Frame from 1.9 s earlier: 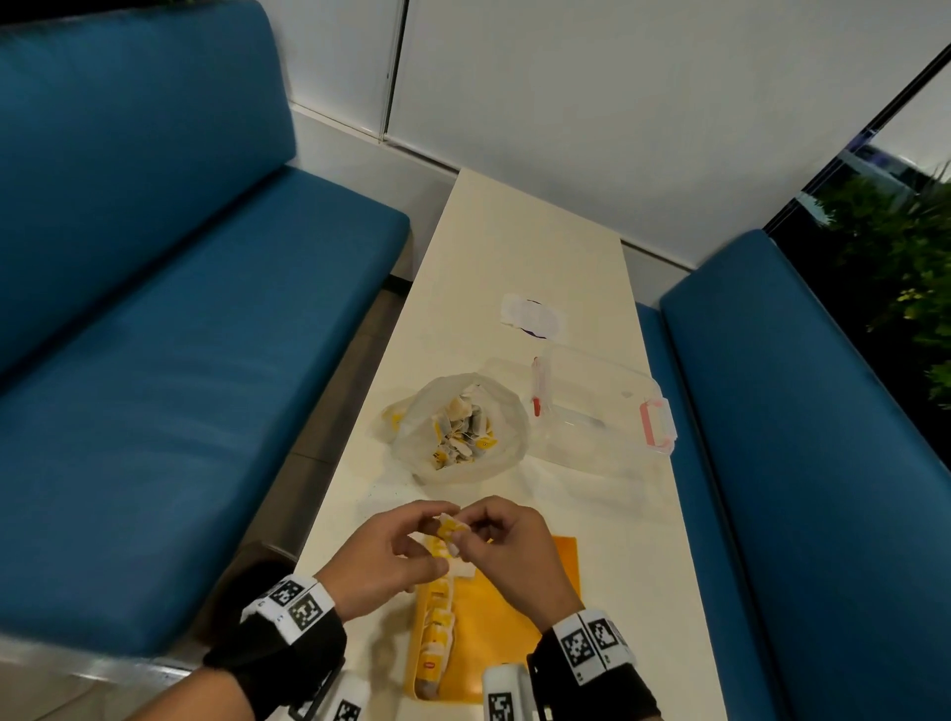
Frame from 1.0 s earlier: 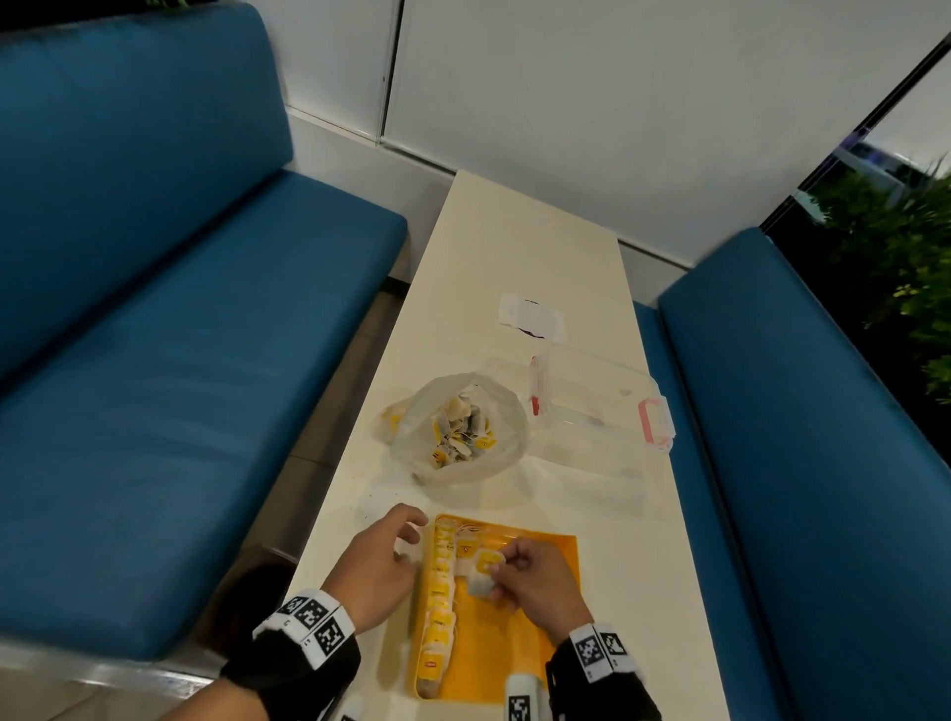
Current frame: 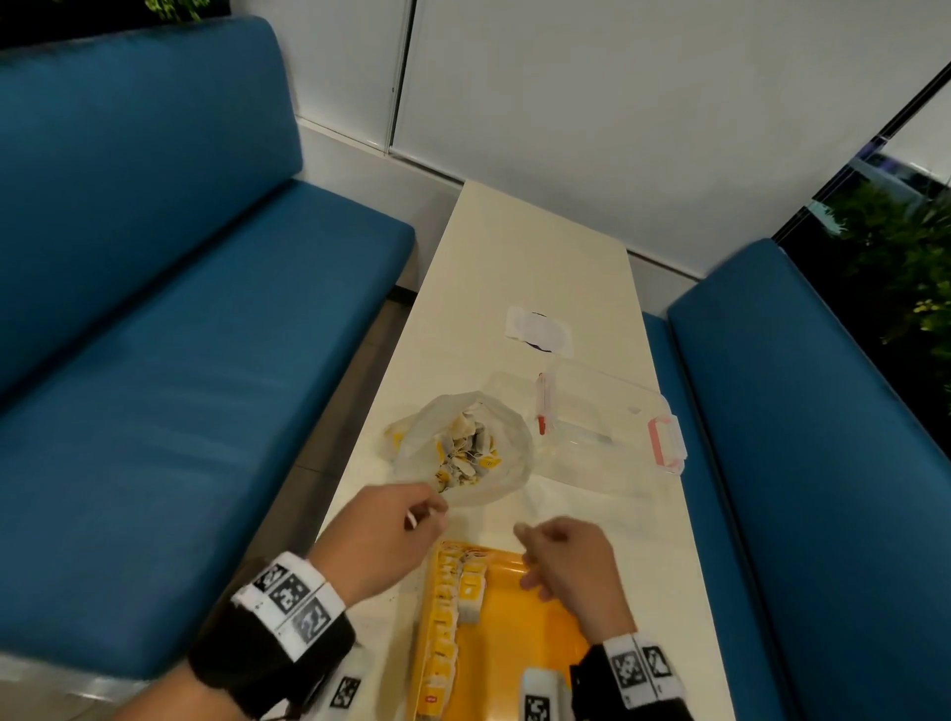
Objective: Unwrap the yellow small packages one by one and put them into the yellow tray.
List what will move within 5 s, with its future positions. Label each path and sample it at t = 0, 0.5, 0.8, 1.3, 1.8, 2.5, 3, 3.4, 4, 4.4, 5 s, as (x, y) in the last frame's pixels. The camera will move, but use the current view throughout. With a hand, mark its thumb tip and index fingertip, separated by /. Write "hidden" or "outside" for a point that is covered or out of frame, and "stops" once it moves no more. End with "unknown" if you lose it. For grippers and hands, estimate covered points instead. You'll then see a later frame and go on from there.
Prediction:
translucent plastic bag of tea bags: (464, 447) (468, 446) (466, 437) (474, 436) (475, 437) (487, 441) (493, 454) (489, 458) (473, 469) stops
bunch of yellow-tagged tea bags: hidden hidden hidden hidden hidden hidden hidden (450, 467) (443, 620) (435, 628) (414, 625)
yellow-tagged tea bag: hidden hidden hidden hidden hidden hidden hidden hidden hidden (474, 560) (496, 620)
left hand: (446, 516)/(453, 508) (445, 460)/(457, 420) (473, 472)/(476, 458) (483, 465)/(486, 441) (485, 464)/(492, 451) (500, 458)/(500, 462) (482, 448)/(515, 443) (475, 477)/(483, 445) (458, 626)/(467, 602) (455, 639)/(467, 613) (433, 627)/(450, 605)
right hand: (517, 526)/(528, 546) (521, 463)/(513, 459) (511, 462)/(505, 464) (520, 473)/(509, 466) (528, 475)/(515, 470) (546, 469)/(532, 468) (548, 464)/(534, 460) (538, 478)/(533, 478) (442, 572)/(422, 564) (472, 552)/(482, 549) (508, 614)/(507, 610)

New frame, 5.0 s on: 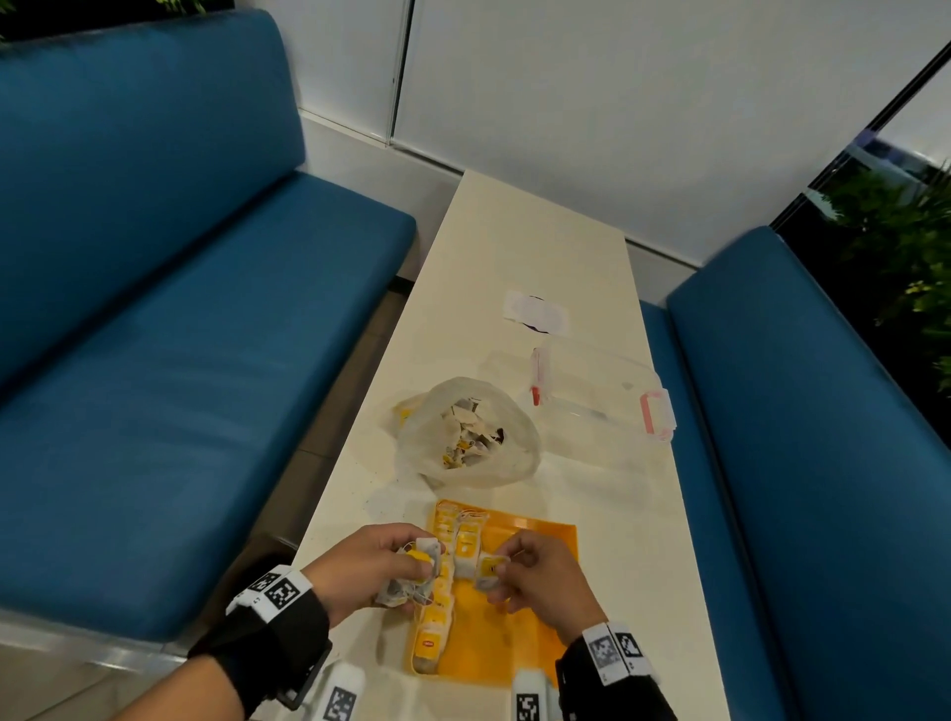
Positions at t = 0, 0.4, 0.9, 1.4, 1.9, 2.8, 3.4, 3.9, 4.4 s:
bunch of yellow-tagged tea bags: (412, 571) (417, 572) (418, 571) (424, 562) (418, 560) (406, 560) (404, 555) (394, 550) (414, 562)
yellow-tagged tea bag: (489, 569) (469, 579) (465, 568) stops
yellow-tagged tea bag: hidden hidden hidden hidden hidden hidden (466, 529) (483, 553) (469, 588)
left hand: (429, 572)/(445, 554) (438, 574)/(447, 555) (436, 576)/(448, 554) (431, 571)/(447, 548) (432, 572)/(438, 527) (422, 554)/(431, 536) (424, 550)/(440, 535) (409, 545)/(423, 532) (428, 563)/(445, 548)
right hand: (501, 566)/(500, 562) (480, 584)/(477, 576) (476, 566)/(475, 558) (463, 532)/(454, 529) (450, 548)/(428, 531) (430, 552)/(427, 534) (463, 529)/(465, 510) (496, 552)/(495, 549) (474, 594)/(469, 579)

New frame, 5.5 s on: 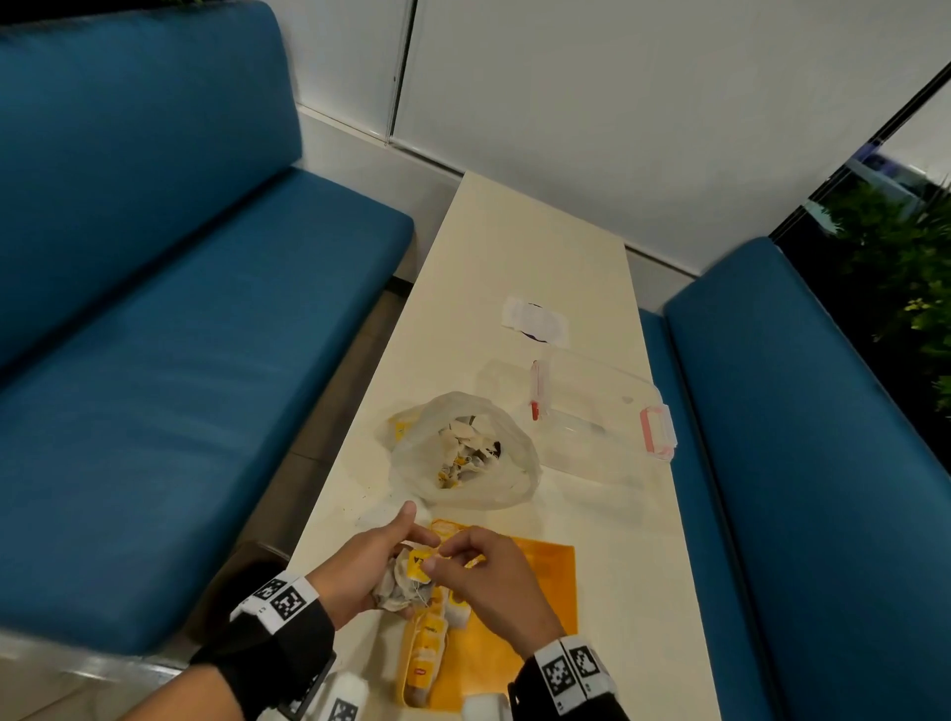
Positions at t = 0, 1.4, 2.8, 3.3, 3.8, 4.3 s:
yellow-tagged tea bag: hidden (439, 548) (459, 550) (478, 607) (460, 623) (457, 616)
left hand: (413, 504)/(439, 547) (439, 545)/(445, 539) (462, 562)/(463, 569) (435, 577)/(415, 559) (427, 598)/(419, 569) (432, 574)/(418, 572)
right hand: (425, 562)/(440, 559) (446, 552)/(451, 552) (464, 559)/(462, 555) (482, 614)/(488, 610) (463, 622)/(473, 615) (456, 632)/(469, 618)

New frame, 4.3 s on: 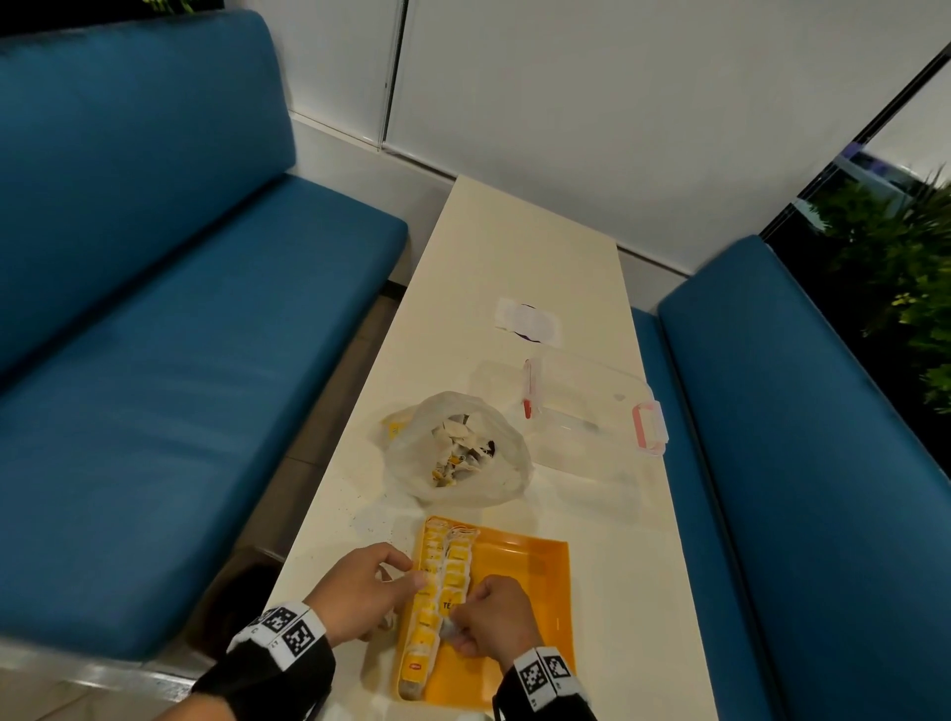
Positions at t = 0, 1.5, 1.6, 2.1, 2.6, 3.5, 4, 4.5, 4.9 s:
bunch of yellow-tagged tea bags: hidden hidden hidden hidden hidden (369, 588) (389, 568) (413, 549) (416, 544)
yellow-tagged tea bag: hidden (434, 544) (438, 543) (471, 607) (454, 631) stops
left hand: (426, 570)/(413, 569) (428, 565)/(425, 562) (421, 565)/(425, 553) (423, 591)/(413, 563) (420, 615)/(412, 581) (381, 514)/(402, 551) (386, 559)/(410, 527) (416, 530)/(424, 523) (415, 526)/(419, 522)
right hand: (452, 628)/(465, 614) (444, 550)/(443, 544) (452, 545)/(456, 544) (480, 610)/(481, 601) (456, 630)/(461, 622) (435, 572)/(440, 560) (399, 564)/(404, 549) (420, 542)/(428, 525) (432, 550)/(432, 529)

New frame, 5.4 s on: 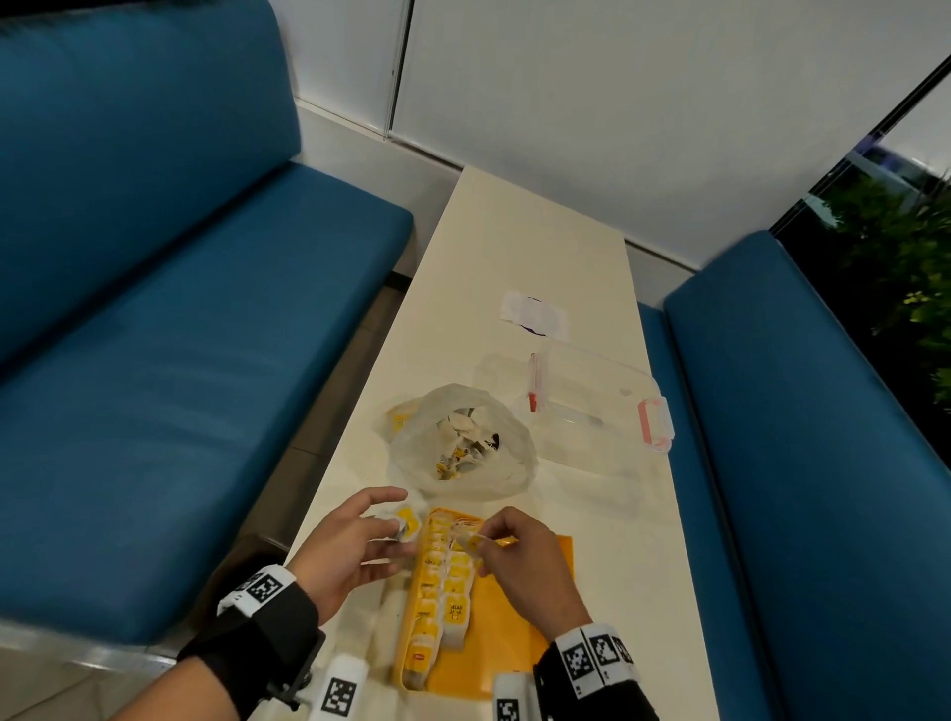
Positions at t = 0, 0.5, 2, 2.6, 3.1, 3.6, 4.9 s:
yellow-tagged tea bag: (470, 541) (479, 619) (455, 632) hidden hidden hidden hidden
yellow-tagged tea bag: (404, 522) (407, 558) (475, 540) (456, 648) (452, 640) stops
left hand: (393, 527)/(411, 503) (403, 554)/(422, 541) (413, 547)/(417, 537) (423, 620)/(427, 560) (419, 617)/(424, 556) (470, 459)/(481, 439) (475, 453)/(480, 469)
right hand: (475, 539)/(483, 541) (484, 619)/(484, 611) (485, 544)/(489, 550) (459, 646)/(458, 639) (461, 629)/(461, 625) (520, 450)/(534, 440) (527, 462)/(524, 463)

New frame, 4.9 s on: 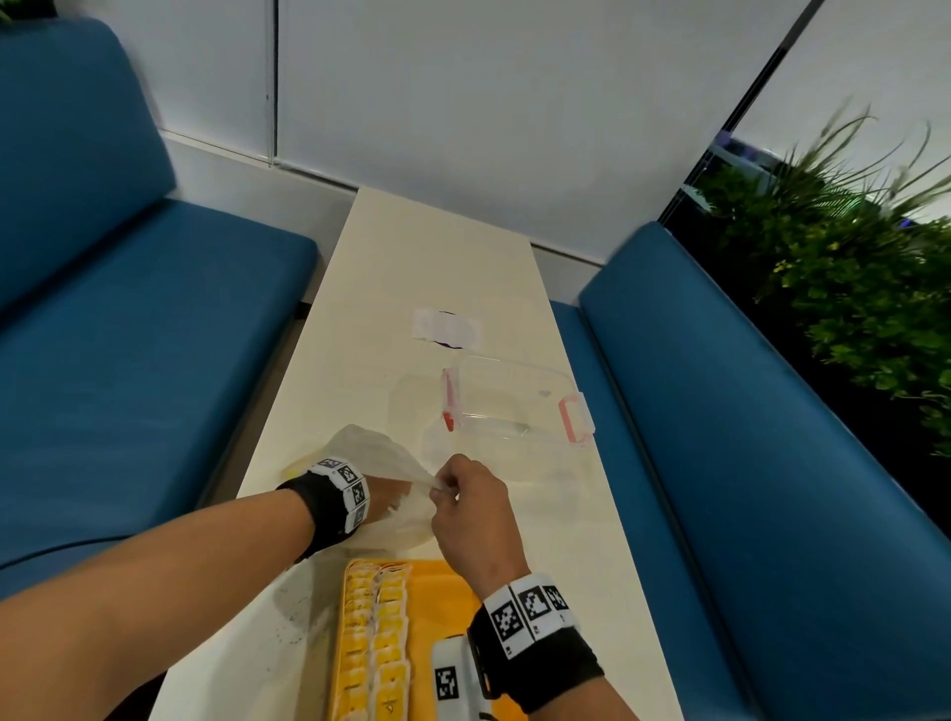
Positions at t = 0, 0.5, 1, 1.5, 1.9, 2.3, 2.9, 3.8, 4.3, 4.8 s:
bunch of yellow-tagged tea bags: hidden hidden hidden (357, 446) (325, 510) (306, 565) (273, 616) (322, 672) (320, 671) (320, 648)
yellow-tagged tea bag: hidden hidden hidden hidden (365, 536) (344, 569) (415, 661) (395, 710) outside outside
left hand: (395, 487)/(402, 503) (404, 477)/(394, 492) (412, 482)/(416, 475) (366, 424)/(370, 401) (337, 492)/(334, 466) (318, 535)/(316, 514) (291, 603)/(296, 573) (341, 665)/(353, 633) (339, 664)/(350, 631) (342, 605)/(353, 583)
right hand: (441, 489)/(437, 492) (441, 496)/(436, 497) (465, 478)/(461, 481) (470, 483)/(466, 489) (374, 574)/(377, 520) (369, 572)/(360, 574) (434, 650)/(432, 661) (402, 720)/(396, 713) outside/(396, 702) (356, 673)/(351, 650)

